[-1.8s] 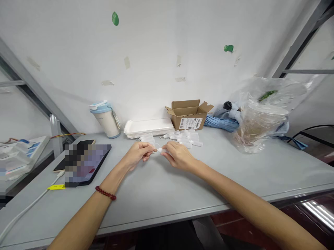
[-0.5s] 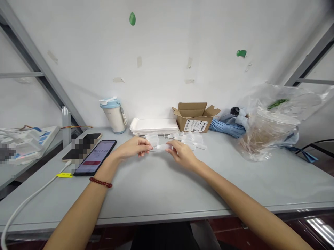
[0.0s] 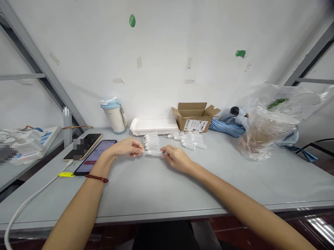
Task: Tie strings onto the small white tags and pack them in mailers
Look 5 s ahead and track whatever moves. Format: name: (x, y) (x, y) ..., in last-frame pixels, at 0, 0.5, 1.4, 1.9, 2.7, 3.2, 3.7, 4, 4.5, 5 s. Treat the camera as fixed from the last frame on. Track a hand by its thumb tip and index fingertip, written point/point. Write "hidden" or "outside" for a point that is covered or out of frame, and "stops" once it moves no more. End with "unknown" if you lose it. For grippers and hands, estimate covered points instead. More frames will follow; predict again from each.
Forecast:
left hand: (146, 153)/(143, 156) (143, 155)/(141, 156) (140, 143)/(138, 146) (156, 157)/(148, 163) (155, 155)/(154, 161) (154, 146)/(156, 149) (160, 143)/(161, 147) (160, 141)/(158, 147) (160, 143)/(158, 148) (160, 143)/(157, 149)
right hand: (164, 156)/(160, 152) (162, 162)/(158, 157) (173, 143)/(171, 136) (171, 145)/(174, 139) (171, 146)/(173, 142) (177, 139)/(172, 140) (176, 137)/(174, 137) stops

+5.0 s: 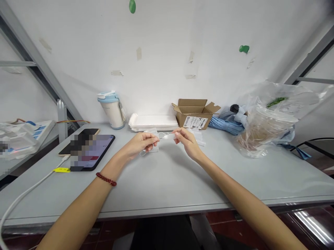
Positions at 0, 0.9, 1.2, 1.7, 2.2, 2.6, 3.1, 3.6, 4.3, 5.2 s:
right hand: (176, 133)/(173, 135) (175, 133)/(173, 136) (176, 132)/(173, 135) (175, 132)/(173, 135) (175, 133)/(172, 136) (174, 134)/(171, 137) (172, 136)/(168, 138) (171, 136)/(167, 136) (170, 138)/(166, 139) (170, 138)/(166, 135)

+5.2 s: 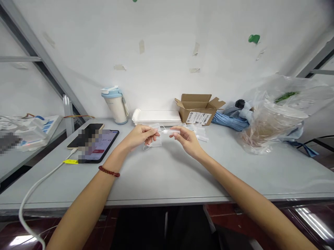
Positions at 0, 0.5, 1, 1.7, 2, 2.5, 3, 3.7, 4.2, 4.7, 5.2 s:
small translucent bottle with white tip: (168, 132) (162, 136) (157, 140) (156, 139) (156, 143) (155, 141) hidden hidden hidden hidden hidden
small translucent bottle with white tip: hidden hidden hidden hidden hidden hidden hidden (180, 129) (172, 130) (170, 132) (169, 132)
left hand: (160, 129)/(157, 138) (154, 134)/(147, 141) (150, 136)/(144, 140) (150, 135)/(144, 139) (149, 139)/(144, 142) (147, 139)/(143, 142) (158, 149)/(154, 155) (159, 148)/(150, 153) (157, 131)/(158, 132) (160, 131)/(159, 136) (160, 131)/(159, 136)
right hand: (173, 133)/(169, 130) (170, 139)/(166, 134) (166, 144)/(164, 140) (166, 143)/(165, 139) (166, 144)/(164, 140) (166, 145)/(163, 141) (184, 131)/(179, 127) (186, 132)/(178, 130) (177, 128)/(174, 130) (175, 130)/(172, 131) (173, 131)/(171, 132)

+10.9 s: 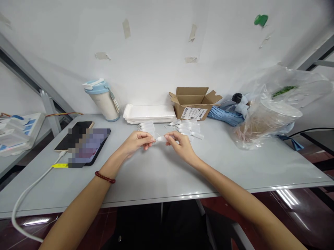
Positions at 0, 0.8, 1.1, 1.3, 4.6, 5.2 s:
left hand: (155, 140)/(154, 144) (157, 140)/(155, 145) (153, 135)/(154, 141) (153, 137)/(153, 141) (137, 125)/(138, 124) (138, 121)/(138, 121)

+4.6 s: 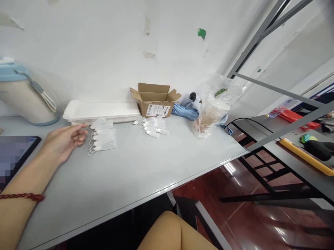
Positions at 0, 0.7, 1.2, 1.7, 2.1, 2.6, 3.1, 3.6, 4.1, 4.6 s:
small translucent bottle with white tip: hidden hidden hidden (134, 120) (125, 131) (122, 136) (121, 137) stops
left hand: (87, 127)/(89, 126) (84, 121)/(86, 122) (88, 122)/(92, 124) (93, 128)/(95, 128) (104, 134)/(107, 126) (108, 134)/(109, 140) (108, 134)/(111, 140) (110, 134)/(112, 142) (109, 134)/(112, 139) (109, 134)/(113, 139)

